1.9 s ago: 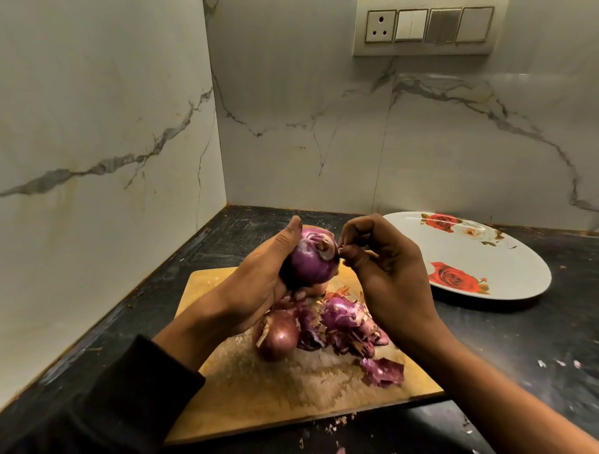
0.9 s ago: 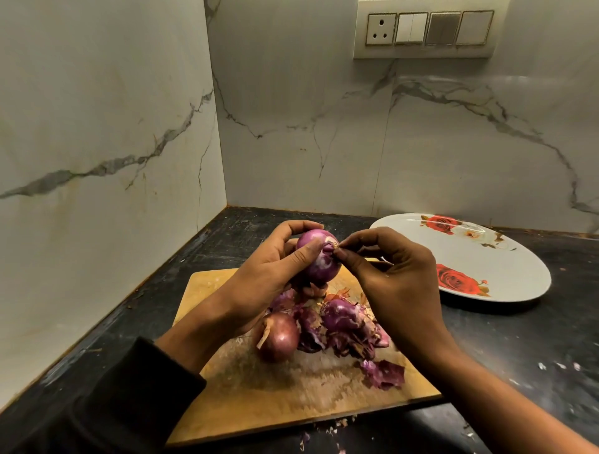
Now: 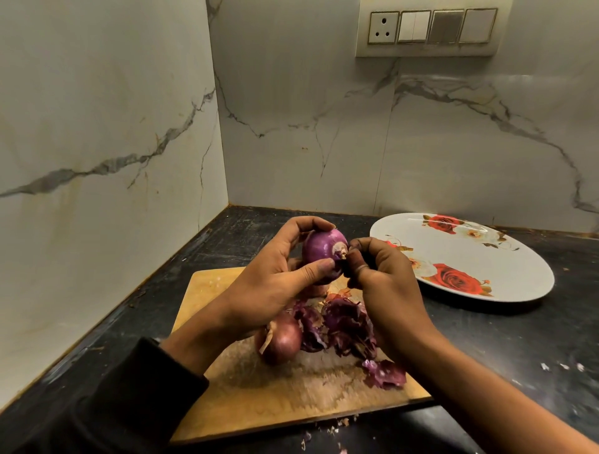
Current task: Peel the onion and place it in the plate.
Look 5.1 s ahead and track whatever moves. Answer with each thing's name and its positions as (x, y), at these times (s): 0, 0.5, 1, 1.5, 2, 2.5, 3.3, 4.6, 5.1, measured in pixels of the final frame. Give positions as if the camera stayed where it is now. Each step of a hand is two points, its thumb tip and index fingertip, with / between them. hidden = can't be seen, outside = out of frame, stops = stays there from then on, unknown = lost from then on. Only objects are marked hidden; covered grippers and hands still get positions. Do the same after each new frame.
large purple onion: (325, 252) (313, 243) (314, 246) (322, 251) (318, 247) (334, 251) (340, 254) (325, 252) (312, 239)
left hand: (329, 266)/(332, 228) (306, 237)/(314, 215) (310, 241)/(320, 215) (317, 251)/(320, 226) (311, 243)/(321, 224) (315, 246)/(323, 225) (328, 252)/(332, 223) (327, 249)/(332, 230) (298, 218)/(327, 228)
right hand: (347, 250)/(334, 255) (356, 252)/(351, 242) (334, 259)/(340, 220) (338, 255)/(342, 231) (344, 250)/(341, 251) (326, 278)/(340, 222) (338, 285)/(341, 227) (351, 254)/(345, 255) (342, 253)/(343, 234)

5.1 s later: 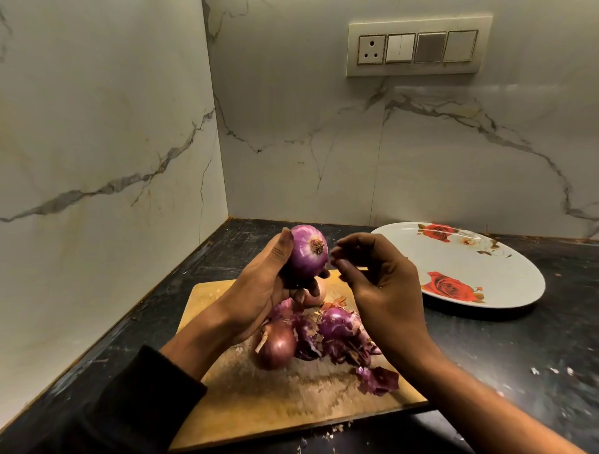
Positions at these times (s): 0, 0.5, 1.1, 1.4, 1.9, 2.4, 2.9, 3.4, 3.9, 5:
large purple onion: (305, 251) (315, 260) (312, 259) (315, 262) (316, 264) (303, 252) (308, 256) (315, 273) (303, 251) (306, 247)
left hand: (291, 232)/(319, 240) (313, 254)/(319, 241) (307, 248)/(319, 242) (321, 265)/(313, 236) (329, 281)/(311, 241) (298, 241)/(305, 229) (310, 256)/(320, 229) (309, 260)/(327, 246) (310, 258)/(308, 225) (306, 254)/(311, 223)
right hand: (335, 263)/(335, 245) (333, 265)/(335, 258) (331, 259)/(332, 243) (333, 262)/(336, 259) (339, 267)/(338, 264) (340, 266)/(333, 262) (331, 261)/(330, 239) (337, 271)/(337, 266) (337, 261)/(338, 245) (344, 260)/(339, 277)

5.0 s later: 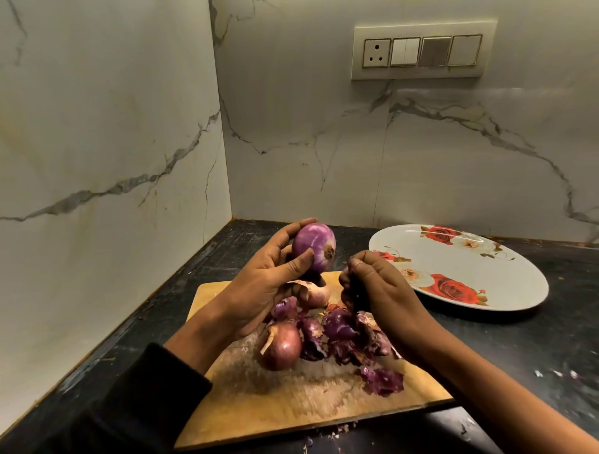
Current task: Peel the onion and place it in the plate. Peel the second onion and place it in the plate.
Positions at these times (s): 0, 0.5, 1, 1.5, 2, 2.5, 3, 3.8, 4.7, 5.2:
large purple onion: (314, 248) (319, 256) (370, 244) (443, 244) (446, 259) stops
small reddish-brown onion: (279, 345) (279, 345) (279, 345) (279, 345) (279, 345) (279, 345) (279, 345) (286, 314) (325, 290) (328, 285)
left hand: (312, 255)/(317, 225) (328, 287)/(323, 230) (364, 257)/(375, 212) (448, 250)/(439, 228) (451, 266)/(440, 242) (411, 254)/(401, 236) (313, 308)/(305, 276) (295, 330)/(286, 290) (320, 273)/(336, 267) (344, 262)/(342, 271)
right hand: (350, 262)/(345, 279) (350, 262)/(345, 236) (374, 259)/(376, 221) (452, 254)/(456, 228) (450, 268)/(455, 245) (418, 255)/(416, 231) (315, 326)/(309, 296) (290, 332)/(283, 284) (347, 276)/(347, 286) (339, 277)/(345, 302)

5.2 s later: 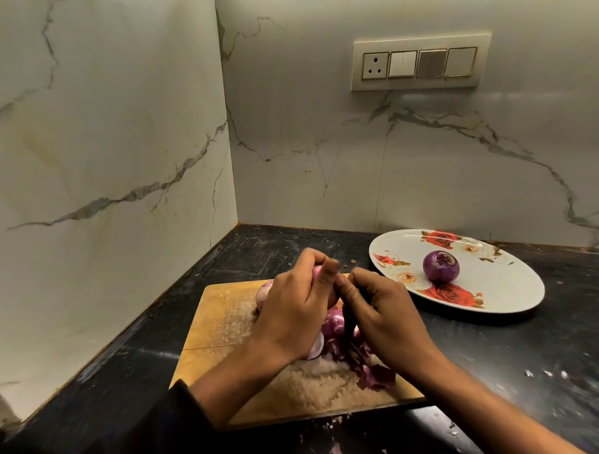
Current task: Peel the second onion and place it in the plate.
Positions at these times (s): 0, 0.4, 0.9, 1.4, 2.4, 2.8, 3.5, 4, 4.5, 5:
small reddish-brown onion: (324, 286) (322, 289) (309, 279) (313, 281) (330, 292) (343, 316) (350, 296) (343, 270) (335, 270) (340, 281)
left hand: (337, 264)/(338, 273) (329, 239)/(333, 284) (305, 239)/(324, 269) (313, 243)/(318, 267) (320, 261)/(342, 265) (341, 279)/(348, 272) (349, 292)/(350, 267) (334, 281)/(342, 253) (336, 280)/(336, 254) (339, 286)/(347, 263)
right hand: (333, 278)/(340, 302) (334, 275)/(339, 305) (349, 272)/(357, 299) (336, 301)/(334, 293) (347, 278)/(341, 253) (349, 284)/(342, 278) (361, 260)/(357, 259) (356, 274)/(350, 249) (355, 276)/(351, 258) (359, 266)/(355, 264)

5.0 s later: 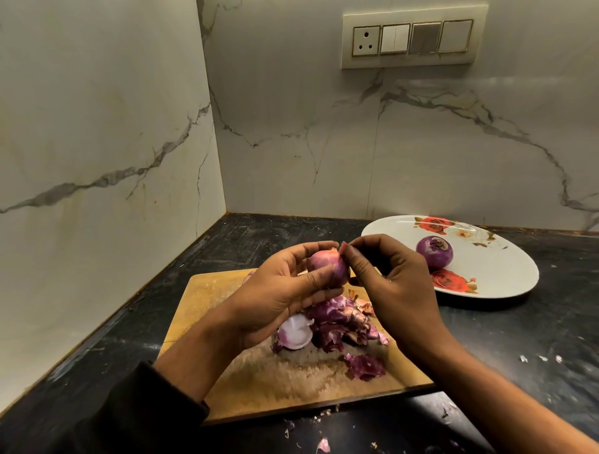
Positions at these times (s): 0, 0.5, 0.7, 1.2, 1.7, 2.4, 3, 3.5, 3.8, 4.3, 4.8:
small reddish-brown onion: (328, 268) (320, 261) (318, 261) (321, 264) (320, 250) (332, 259) (332, 261) (337, 260) (332, 259) stops
left hand: (327, 273)/(336, 249) (321, 266)/(324, 242) (324, 270)/(326, 244) (328, 278)/(329, 243) (317, 262)/(320, 229) (324, 264)/(331, 234) (317, 257)/(330, 232) (317, 257)/(319, 231) (311, 254)/(316, 231) (312, 253)/(319, 240) (304, 247)/(308, 241)
right hand: (348, 252)/(344, 250) (351, 260)/(342, 245) (332, 268)/(329, 244) (343, 258)/(336, 251) (340, 275)/(330, 258) (325, 281)/(338, 249) (322, 282)/(340, 251) (320, 275)/(345, 253) (320, 278)/(342, 251) (320, 278)/(344, 246) (317, 279)/(342, 245)

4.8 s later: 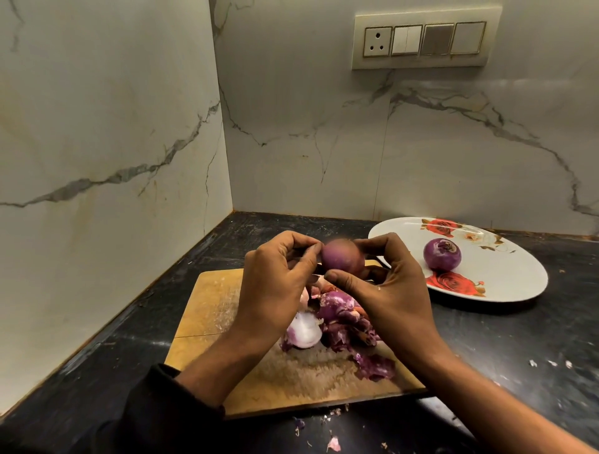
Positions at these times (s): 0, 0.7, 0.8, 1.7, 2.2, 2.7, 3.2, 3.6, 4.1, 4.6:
left hand: (315, 247)/(319, 241) (332, 257)/(335, 242) (330, 256)/(335, 242) (323, 256)/(330, 240) (321, 253)/(330, 244) (314, 247)/(318, 241) (305, 243)/(308, 237) (320, 257)/(323, 252) (335, 264)/(334, 230) (343, 280)/(337, 232)
right hand: (328, 278)/(353, 246) (326, 287)/(342, 232) (324, 288)/(342, 232) (322, 291)/(341, 234) (323, 287)/(341, 234) (324, 286)/(337, 236) (337, 283)/(344, 233) (348, 276)/(354, 228) (344, 266)/(343, 234) (352, 260)/(347, 242)

